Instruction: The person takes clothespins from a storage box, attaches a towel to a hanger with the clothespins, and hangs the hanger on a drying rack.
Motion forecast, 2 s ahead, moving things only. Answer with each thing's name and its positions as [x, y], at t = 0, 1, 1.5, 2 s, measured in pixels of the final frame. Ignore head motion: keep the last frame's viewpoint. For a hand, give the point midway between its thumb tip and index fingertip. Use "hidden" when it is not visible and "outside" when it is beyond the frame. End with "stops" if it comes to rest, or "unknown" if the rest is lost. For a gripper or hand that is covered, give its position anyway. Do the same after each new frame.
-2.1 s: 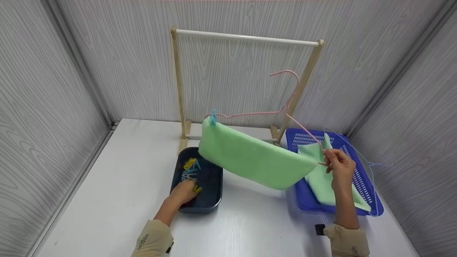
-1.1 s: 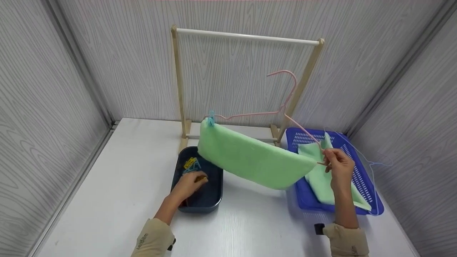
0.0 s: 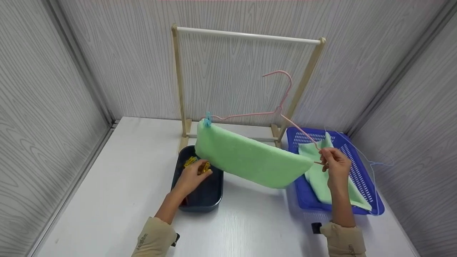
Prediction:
yellow clothespin: [204, 168] [216, 159] [223, 156] [227, 153]
left hand: [208, 163] [219, 155] [225, 152] [230, 150]

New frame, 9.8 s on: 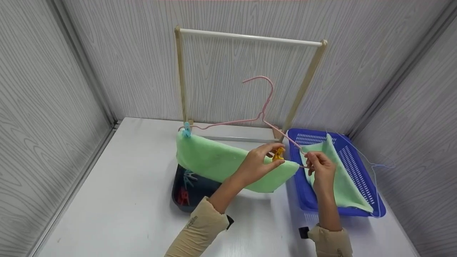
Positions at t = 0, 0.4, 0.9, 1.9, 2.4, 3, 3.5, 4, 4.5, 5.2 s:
pink wire hanger: [261, 118] [259, 119] [258, 119] [255, 120] [254, 122] [252, 123] [251, 124] [250, 125] [248, 125] [242, 125]
light green towel: [231, 162] [230, 162] [229, 163] [228, 164] [227, 165] [226, 167] [226, 167] [225, 168] [224, 169] [221, 170]
blue clothespin: [187, 130] [185, 131] [184, 132] [180, 134] [178, 136] [177, 138] [176, 139] [175, 140] [174, 140] [171, 143]
right hand: [304, 150] [303, 151] [302, 150] [301, 151] [300, 151] [299, 152] [298, 152] [298, 152] [298, 151] [294, 148]

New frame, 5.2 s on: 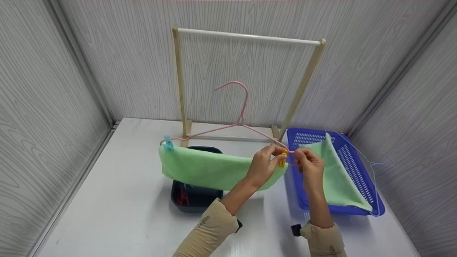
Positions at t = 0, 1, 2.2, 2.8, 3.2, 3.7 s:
pink wire hanger: [240, 124] [237, 125] [252, 122] [256, 122] [259, 121] [261, 121]
light green towel: [219, 170] [219, 170] [227, 166] [240, 168] stops
blue clothespin: [169, 143] [169, 142] [180, 137] [185, 135] [188, 134] [190, 133]
yellow clothespin: [283, 158] [282, 159] [291, 161] [295, 161] [298, 162] [299, 162]
left hand: [283, 151] [281, 153] [269, 149] [245, 142] [224, 138] [193, 138]
right hand: [293, 148] [291, 149] [302, 149] [306, 150] [309, 150] [310, 150]

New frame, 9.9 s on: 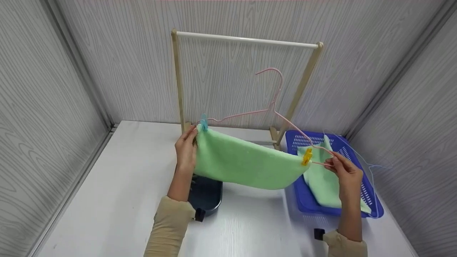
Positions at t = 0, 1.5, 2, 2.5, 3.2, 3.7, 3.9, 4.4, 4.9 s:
pink wire hanger: [272, 109] [290, 74] [296, 69] [292, 73] [290, 74] stops
light green towel: [248, 161] [266, 130] [270, 124] [265, 125] [264, 126] [263, 125] [263, 125] [265, 122] [266, 121]
blue clothespin: [204, 123] [224, 87] [230, 77] [228, 83] [226, 82] [228, 84] [232, 85] [239, 80] [243, 79]
yellow clothespin: [308, 156] [325, 121] [330, 116] [322, 121] [318, 123] [311, 124] [309, 124] [305, 124] [305, 124]
left hand: [193, 124] [212, 93] [218, 84] [218, 88] [218, 93] [213, 111] [211, 120] [201, 141] [196, 160]
right hand: [330, 151] [349, 118] [353, 113] [343, 118] [338, 120] [331, 123] [330, 123] [323, 125] [323, 127]

